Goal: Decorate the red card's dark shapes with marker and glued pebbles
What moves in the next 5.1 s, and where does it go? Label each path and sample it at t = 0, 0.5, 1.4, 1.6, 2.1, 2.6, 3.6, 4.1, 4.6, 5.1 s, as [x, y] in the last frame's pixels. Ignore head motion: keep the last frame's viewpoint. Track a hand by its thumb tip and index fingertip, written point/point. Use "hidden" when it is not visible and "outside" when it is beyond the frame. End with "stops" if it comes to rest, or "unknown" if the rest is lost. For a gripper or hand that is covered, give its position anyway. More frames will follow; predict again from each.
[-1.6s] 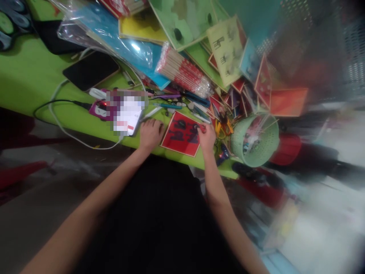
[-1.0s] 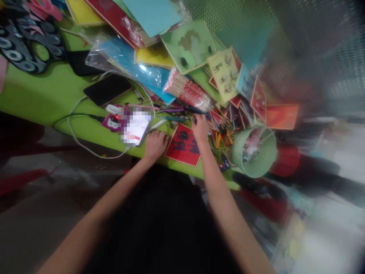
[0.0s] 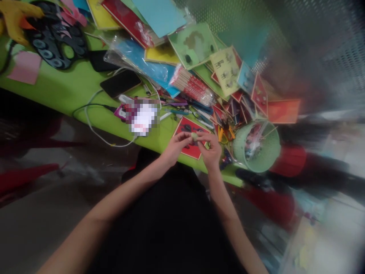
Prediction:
pale green pebble: [194, 136] [196, 143] [191, 151] [186, 151] [184, 143] [184, 137] stops
left hand: [195, 139]/[193, 138] [196, 146]/[193, 143] [191, 152]/[189, 148] [186, 153]/[182, 149] [182, 148]/[180, 148] [164, 135]/[166, 135] [167, 133]/[167, 132] [168, 134]/[168, 132] [169, 134]/[168, 132] [177, 125]/[179, 125]
right hand: [199, 141]/[198, 140] [197, 144]/[200, 144] [196, 148]/[193, 148] [187, 151]/[186, 149] [184, 145]/[184, 140] [185, 139]/[184, 135] [194, 127]/[190, 126] [188, 109]/[182, 107] [185, 107]/[183, 107] [187, 125]/[183, 124]

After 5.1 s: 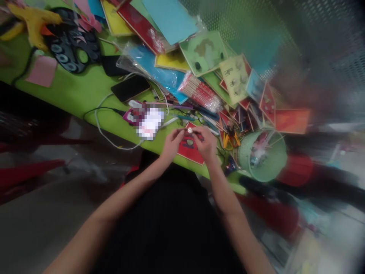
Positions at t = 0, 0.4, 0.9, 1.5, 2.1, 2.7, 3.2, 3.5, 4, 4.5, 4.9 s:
beige pebble: [190, 130] [194, 147] [193, 157] [193, 163] [194, 162] [193, 162] [195, 161] [193, 164] [195, 160] [196, 159] [204, 161]
left hand: [184, 132]/[185, 131] [193, 149]/[192, 145] [192, 159]/[191, 155] [195, 165]/[195, 160] [191, 163]/[190, 160] [192, 164]/[191, 159] [194, 164]/[193, 158] [194, 164]/[194, 161] [194, 162]/[191, 159] [194, 160]/[192, 159] [195, 163]/[189, 165]
right hand: [194, 132]/[190, 130] [198, 147]/[198, 147] [194, 154]/[196, 162] [195, 160]/[199, 167] [195, 162]/[197, 168] [195, 162]/[199, 170] [197, 162]/[199, 168] [194, 162]/[198, 167] [197, 159]/[200, 167] [197, 160]/[198, 159] [203, 160]/[205, 158]

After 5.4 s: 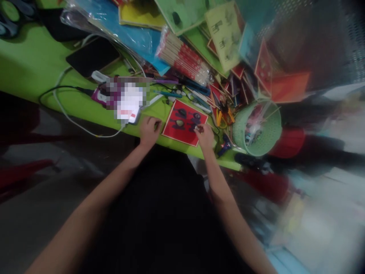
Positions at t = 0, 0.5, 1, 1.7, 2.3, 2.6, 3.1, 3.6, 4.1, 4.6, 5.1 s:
left hand: [160, 122]/[160, 123] [160, 122]/[160, 122] [160, 121]/[159, 123] [159, 119]/[157, 122] [160, 119]/[158, 123] [159, 119]/[158, 122] [159, 118]/[158, 122] [185, 119]/[187, 117] [180, 114]/[183, 112] [181, 114]/[183, 111] [188, 122]/[185, 115]
right hand: [195, 129]/[197, 127] [194, 127]/[194, 126] [203, 131]/[202, 132] [201, 141]/[200, 144] [202, 141]/[201, 143] [202, 140]/[201, 142] [203, 140]/[202, 141] [202, 140]/[202, 141] [201, 140]/[200, 141] [221, 148]/[226, 149] [224, 149]/[224, 152]

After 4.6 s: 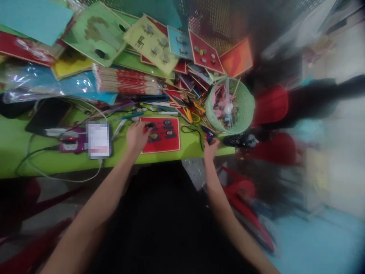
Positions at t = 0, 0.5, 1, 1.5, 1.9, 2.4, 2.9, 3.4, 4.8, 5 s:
dark gray pebble: [151, 126] [148, 132] [148, 138] [149, 140] [147, 142] [148, 143] [148, 142] [150, 143] [152, 143] [153, 146]
blue hot glue gun: [209, 136] [210, 138] [203, 135] [185, 138] [178, 140] [177, 141] [178, 142] [180, 143] stops
left hand: [150, 129]/[151, 125] [151, 134]/[149, 128] [152, 142]/[151, 134] [152, 144]/[151, 133] [151, 146]/[150, 135] [151, 146]/[151, 136] [151, 147]/[151, 136] [152, 148]/[153, 137] [154, 148]/[154, 139] [155, 149]/[156, 140]
right hand: [205, 141]/[212, 139] [206, 141]/[208, 143] [196, 149]/[198, 142] [182, 148]/[182, 147] [173, 149]/[179, 151] [172, 149]/[178, 150] [173, 151]/[178, 151] [174, 151]/[180, 152] [178, 151]/[179, 155] [177, 148]/[178, 153]

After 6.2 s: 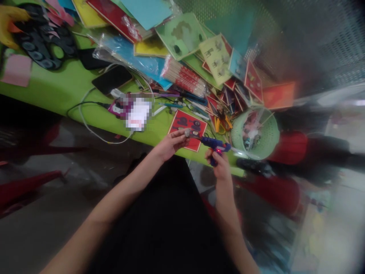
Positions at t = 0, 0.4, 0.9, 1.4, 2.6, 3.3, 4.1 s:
dark gray pebble: [188, 132] [180, 128] [182, 126] [182, 119] [185, 120] [183, 121] [182, 121]
blue hot glue gun: [216, 145] [233, 152] [227, 151] stops
left hand: [187, 137]/[188, 130] [181, 132]/[178, 126] [183, 129]/[180, 123] [179, 122]/[183, 118] [180, 121]/[185, 119] [172, 125]/[175, 120] [172, 126]/[177, 123]
right hand: [211, 152]/[208, 155] [229, 153]/[225, 157] [225, 151]/[221, 155] [229, 157]/[223, 158] [228, 159]/[226, 160] [189, 122]/[187, 119] [183, 118]/[185, 120]

